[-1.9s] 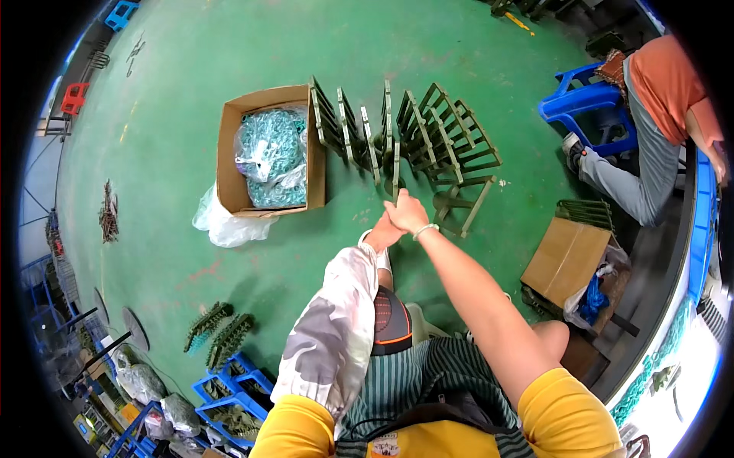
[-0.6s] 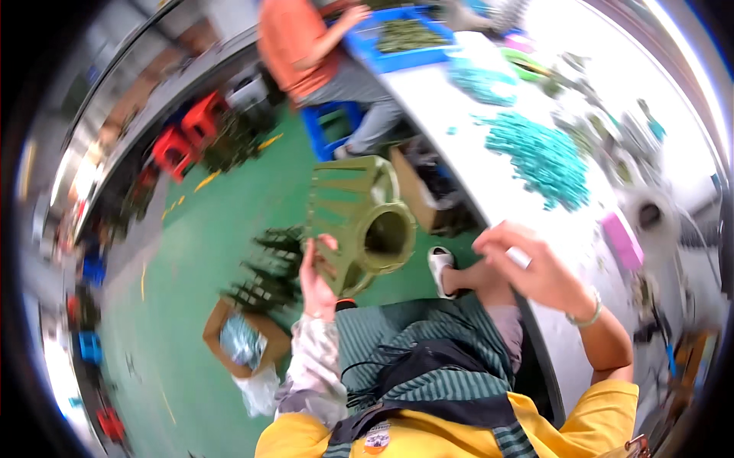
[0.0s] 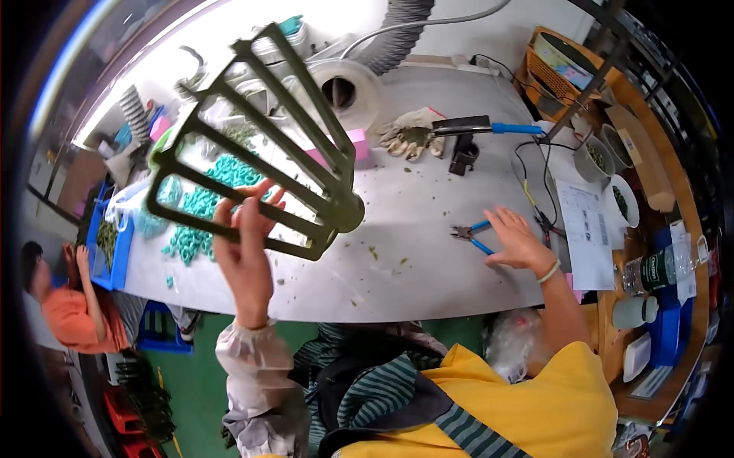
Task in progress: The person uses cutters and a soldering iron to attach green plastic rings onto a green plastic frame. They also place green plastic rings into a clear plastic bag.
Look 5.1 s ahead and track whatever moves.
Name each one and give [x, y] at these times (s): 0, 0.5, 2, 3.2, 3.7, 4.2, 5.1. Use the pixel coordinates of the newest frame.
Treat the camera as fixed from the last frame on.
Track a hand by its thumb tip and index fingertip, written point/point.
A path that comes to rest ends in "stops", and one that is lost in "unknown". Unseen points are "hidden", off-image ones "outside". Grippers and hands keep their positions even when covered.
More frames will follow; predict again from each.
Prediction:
olive green slotted plastic frame: [266, 149] [317, 147] [369, 151] [328, 137] [338, 130] stops
blue-handled cutters: [474, 235] [448, 152] [458, 209] stops
blue-handled soldering iron: [487, 128] [487, 128] [487, 128] [485, 121] [434, 190] [412, 174] [396, 237]
left hand: [248, 205]/[252, 190] [296, 189]/[293, 159] [207, 127]/[214, 122] [282, 95]/[272, 83] [309, 52]/[296, 46] [303, 56]/[289, 47] [305, 58]/[289, 51]
right hand: [491, 250]/[493, 217] [467, 190]/[462, 155] [465, 234]/[463, 207] [532, 113]/[520, 115] [487, 206]/[477, 202] [451, 209]/[441, 201] [433, 277]/[428, 268]

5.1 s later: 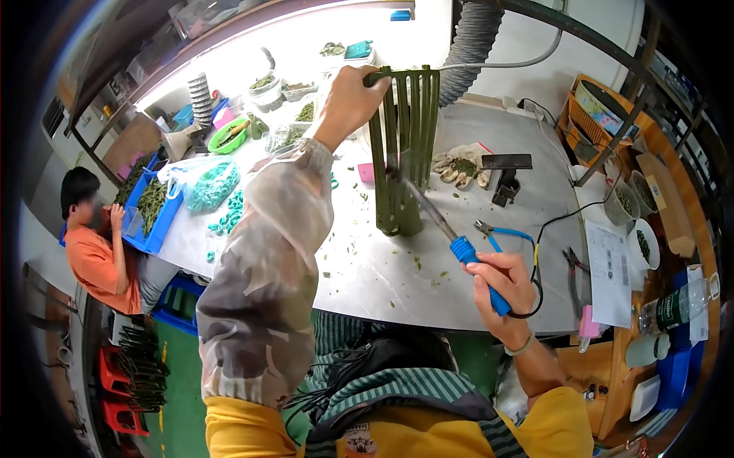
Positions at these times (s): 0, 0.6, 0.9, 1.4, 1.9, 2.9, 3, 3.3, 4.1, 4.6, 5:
olive green slotted plastic frame: [403, 149] [400, 149] [389, 152] [386, 153] [382, 152] [368, 156] [371, 156] [366, 156] [368, 154] [373, 152] [382, 152]
blue-handled soldering iron: [452, 237] [450, 252] [493, 229] [448, 261] [435, 273] [449, 267] [445, 264] [439, 267] [430, 278] [438, 292] [424, 288]
left hand: [394, 79]/[378, 71] [385, 83]/[371, 79] [346, 101]/[342, 96] [347, 109]/[340, 105] [341, 110]/[335, 105] [290, 131]/[289, 122] [291, 131]/[290, 123] [288, 135]/[286, 127] [296, 136]/[291, 127] [315, 126]/[307, 117] [330, 127]/[322, 117]
right hand: [477, 278]/[475, 266] [471, 287]/[465, 279] [488, 273]/[489, 262] [453, 306]/[451, 297] [439, 311]/[436, 301] [441, 315]/[442, 306] [436, 310]/[436, 299] [434, 309]/[433, 298] [433, 318]/[429, 309] [438, 331]/[437, 322] [428, 329]/[426, 318]

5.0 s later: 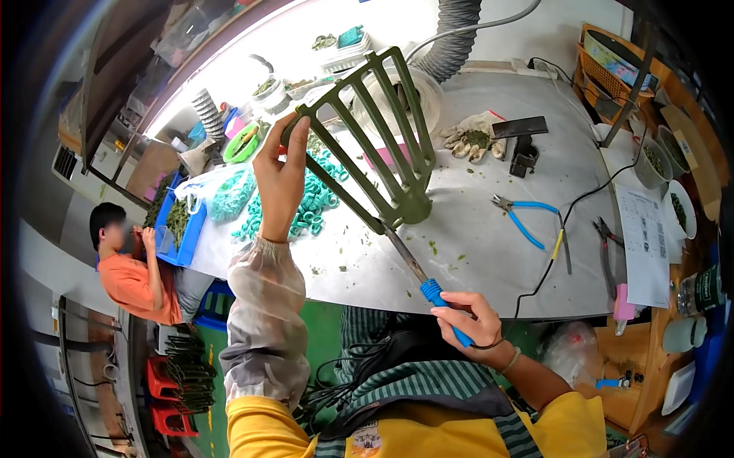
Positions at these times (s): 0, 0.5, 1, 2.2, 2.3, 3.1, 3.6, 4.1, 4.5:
olive green slotted plastic frame: [366, 141] [369, 138] [367, 136] [370, 199] [375, 208] [423, 235] stops
blue-handled soldering iron: [423, 281] [451, 283] [463, 259] [548, 233] [551, 223] [542, 169] [517, 166] [462, 184] [410, 183]
teal plastic ring: hidden hidden hidden hidden hidden hidden [348, 170] [356, 202] [349, 218]
left hand: [306, 126]/[300, 117] [340, 168]/[334, 153] [324, 176]/[330, 168] [315, 211]/[339, 207] [318, 215]/[342, 214] [343, 201]/[341, 198] [342, 167]/[348, 164] [350, 201]/[357, 192] [341, 221]/[349, 210]
right hand: [442, 320]/[435, 310] [461, 321]/[459, 310] [469, 296]/[467, 285] [578, 266]/[568, 260] [583, 256]/[571, 248] [587, 191]/[580, 184] [566, 173]/[558, 170] [503, 178]/[495, 180] [440, 200]/[428, 191]

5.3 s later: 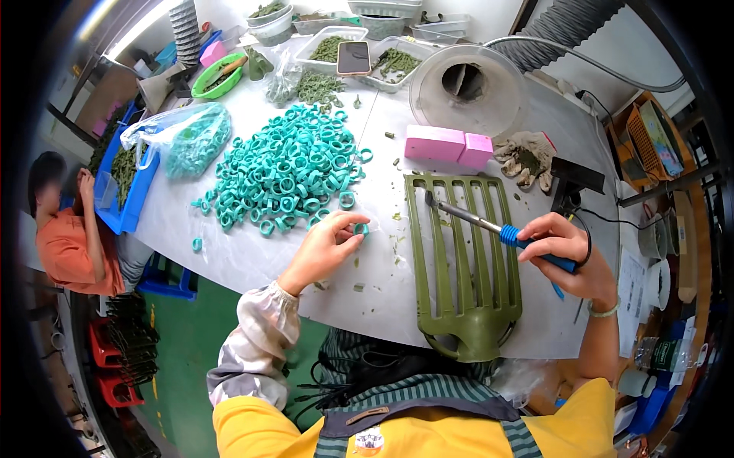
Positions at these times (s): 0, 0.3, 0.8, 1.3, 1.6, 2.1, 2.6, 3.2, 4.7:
blue-handled soldering iron: [500, 231] [515, 288] [531, 237] [501, 237] [488, 231] [503, 241] [506, 249] [513, 251] [506, 228]
teal plastic ring: [360, 229] [361, 224] [393, 187] [409, 179] stops
left hand: [360, 239]/[366, 222] [360, 233]/[367, 216] [392, 195]/[395, 177] [404, 188]/[409, 172] [406, 190]/[411, 173] [406, 189]/[410, 167] [319, 183]/[325, 172] [347, 152]/[342, 149] [425, 191]/[434, 176]
right hand: [539, 263]/[530, 265] [557, 309]/[550, 309] [588, 260]/[571, 255] [549, 252]/[533, 249] [535, 244]/[520, 241] [554, 251]/[539, 251] [562, 255]/[544, 257] [570, 260]/[552, 261] [547, 241]/[532, 240]

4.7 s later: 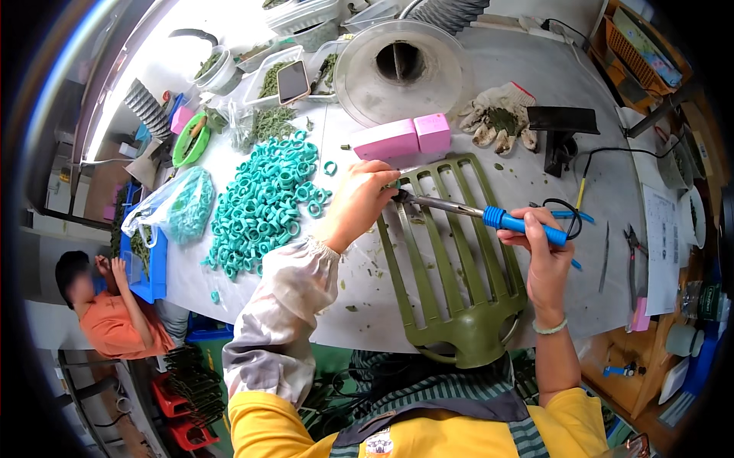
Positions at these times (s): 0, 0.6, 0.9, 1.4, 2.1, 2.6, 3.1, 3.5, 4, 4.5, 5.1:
blue-handled soldering iron: [481, 214] [495, 237] [503, 237] [515, 230] [506, 217] [513, 236] [535, 231] [527, 214] [534, 220] [539, 233] [553, 221]
teal plastic ring: hidden hidden [301, 191] [386, 185] [417, 179] stops
teal plastic ring: hidden hidden hidden hidden hidden hidden [360, 168] [433, 171] stops
teal plastic ring: hidden hidden hidden hidden hidden hidden hidden hidden hidden [330, 169] [448, 168]
left hand: [393, 193]/[398, 175] [303, 203]/[310, 181] [297, 189]/[300, 179] [389, 192]/[389, 173] [415, 187]/[418, 170] [329, 185]/[315, 191] [365, 179]/[365, 166] [433, 180]/[439, 159] [437, 178]/[440, 160] [328, 175]/[332, 162] [446, 178]/[454, 159]
right hand: [533, 216]/[516, 219] [560, 233]/[542, 239] [568, 237]/[550, 241] [579, 234]/[560, 237] [556, 223]/[541, 222] [577, 237]/[560, 242] [592, 240]/[574, 241] [578, 223]/[563, 223] [585, 226]/[571, 226] [598, 238]/[580, 241] [605, 233]/[588, 232]

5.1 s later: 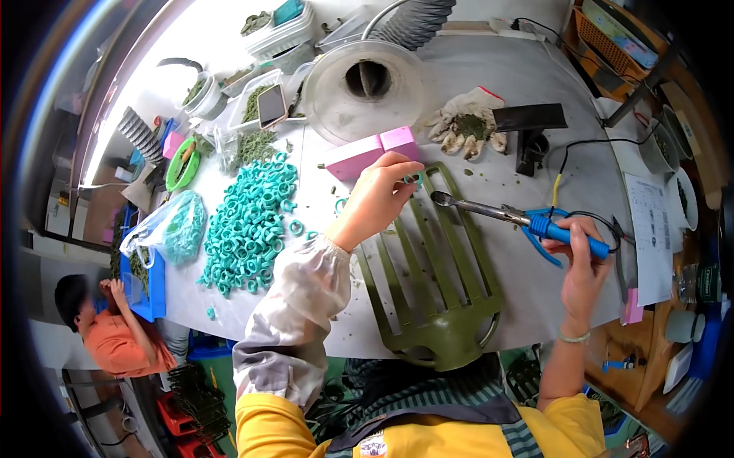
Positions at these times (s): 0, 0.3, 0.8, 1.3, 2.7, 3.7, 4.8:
blue-handled soldering iron: [521, 220] [513, 212] [521, 220] [521, 232] [540, 221] [478, 241] [449, 248]
teal plastic ring: hidden hidden hidden hidden hidden [330, 233] [347, 226]
left hand: [413, 188]/[420, 169] [421, 184]/[429, 164] [425, 182]/[426, 160] [297, 192]/[291, 205] [443, 176]/[444, 152] [331, 242]/[330, 221] [292, 212]/[284, 208]
right hand: [576, 226]/[559, 227] [561, 217]/[547, 218] [576, 225]/[562, 227] [580, 233]/[562, 236] [587, 229]/[572, 231] [539, 234]/[525, 239] [513, 232]/[497, 238]

